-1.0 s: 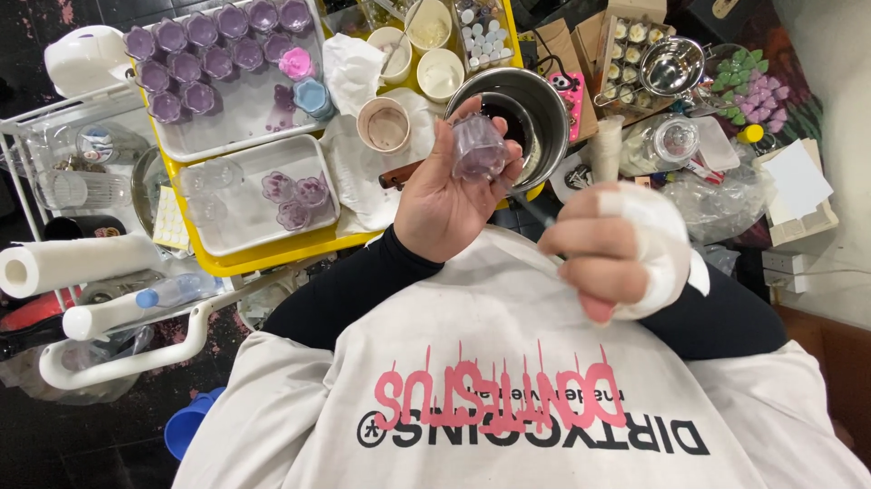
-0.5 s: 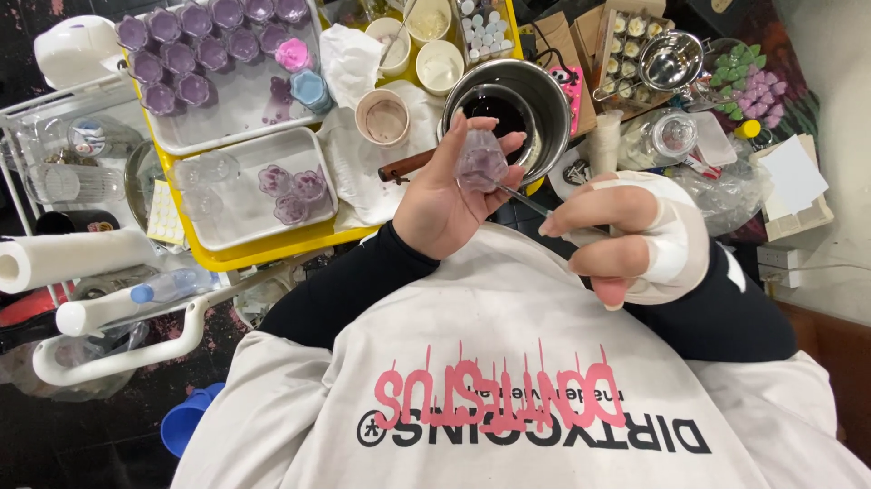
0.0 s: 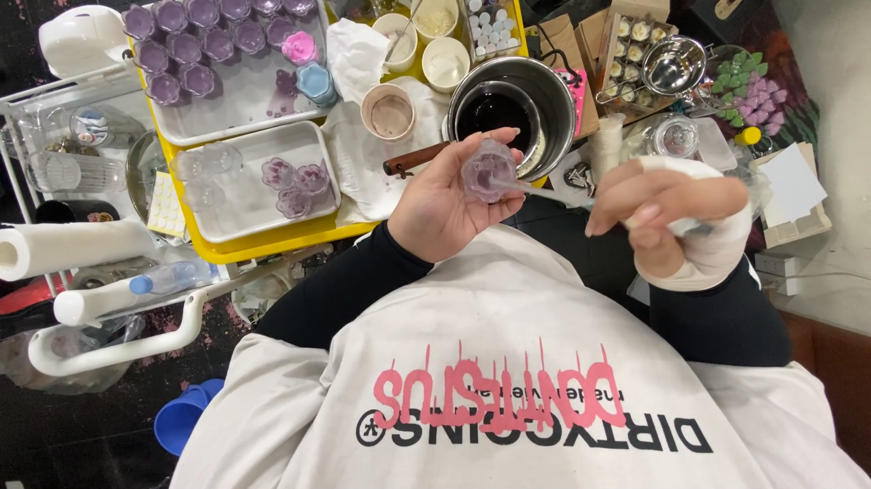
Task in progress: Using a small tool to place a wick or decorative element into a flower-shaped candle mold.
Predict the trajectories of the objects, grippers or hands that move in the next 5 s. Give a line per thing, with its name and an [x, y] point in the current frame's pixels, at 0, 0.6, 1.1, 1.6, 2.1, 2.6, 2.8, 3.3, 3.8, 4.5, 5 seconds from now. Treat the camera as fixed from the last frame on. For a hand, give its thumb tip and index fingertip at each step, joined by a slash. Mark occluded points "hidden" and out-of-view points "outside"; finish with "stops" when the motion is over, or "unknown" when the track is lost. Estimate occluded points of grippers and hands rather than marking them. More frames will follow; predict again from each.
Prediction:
translucent purple flower mold: [489, 171] [488, 175] [497, 182] [484, 156] [489, 153] [488, 150] [482, 146] stops
thin metal tool: [547, 193] [549, 208] [528, 231] [546, 212] [554, 206] [549, 209] [542, 218] [548, 213] [549, 215] [546, 206] [550, 207]
left hand: [467, 137]/[512, 133] [472, 139]/[500, 144] [477, 145]/[501, 150] [453, 126]/[475, 124] [457, 122]/[477, 122] [453, 121]/[476, 119] [448, 118]/[467, 120] [450, 120]/[469, 124] [448, 118]/[469, 122] stops
right hand: [632, 242]/[644, 216] [633, 226]/[656, 214] [560, 300]/[567, 296] [590, 322]/[592, 270] [586, 312]/[580, 256] [585, 268]/[595, 244] [592, 292]/[584, 263] [600, 275]/[594, 254] [612, 289]/[597, 255] [611, 257]/[596, 233] [633, 273]/[606, 240]

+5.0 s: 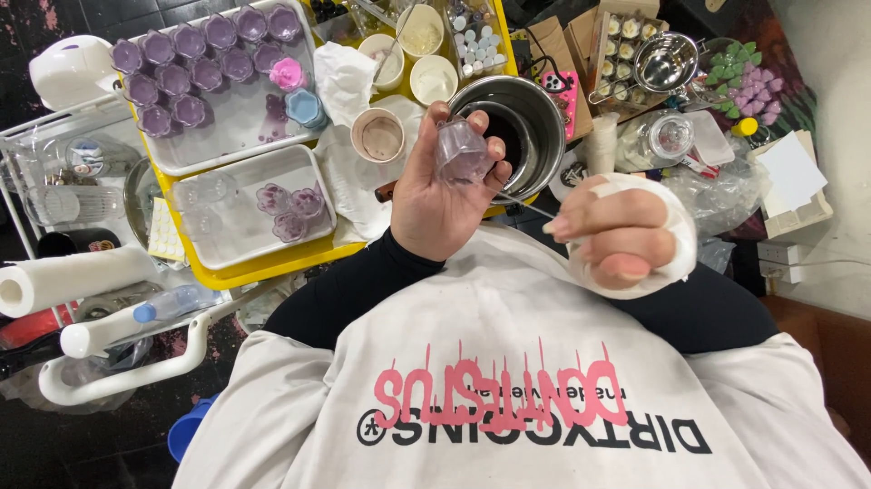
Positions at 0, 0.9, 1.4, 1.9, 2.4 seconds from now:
translucent purple flower mold: [463, 152] [470, 155] [478, 154] [484, 159] [469, 157]
thin metal tool: [532, 208] [515, 227] [523, 213] [524, 199] hidden
left hand: [426, 123]/[445, 122] [433, 124]/[454, 116] [437, 125]/[462, 122] [455, 132]/[470, 122] [434, 121]/[463, 121]
right hand: [616, 270]/[589, 238] [586, 378]/[573, 292] [574, 365]/[569, 284] [570, 335]/[566, 267] [547, 283]/[550, 244]

